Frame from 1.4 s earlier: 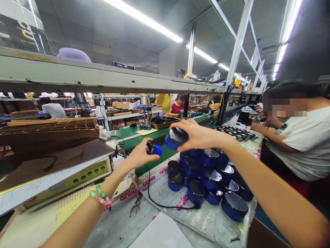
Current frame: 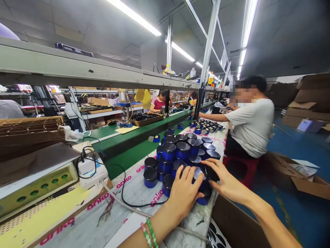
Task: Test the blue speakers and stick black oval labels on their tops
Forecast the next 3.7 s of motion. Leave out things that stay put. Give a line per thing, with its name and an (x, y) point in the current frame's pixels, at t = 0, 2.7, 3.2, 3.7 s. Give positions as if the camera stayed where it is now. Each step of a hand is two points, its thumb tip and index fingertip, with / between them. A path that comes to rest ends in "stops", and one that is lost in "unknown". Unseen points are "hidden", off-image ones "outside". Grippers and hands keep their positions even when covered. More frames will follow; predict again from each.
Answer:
blue speaker with black top: (156, 138) (149, 132) (195, 131) (195, 131)
left hand: (204, 195)/(204, 174) (142, 172)/(146, 172) unknown
right hand: (210, 181)/(201, 162) (145, 133)/(147, 132) (179, 131)/(181, 131) (165, 132)/(167, 131)

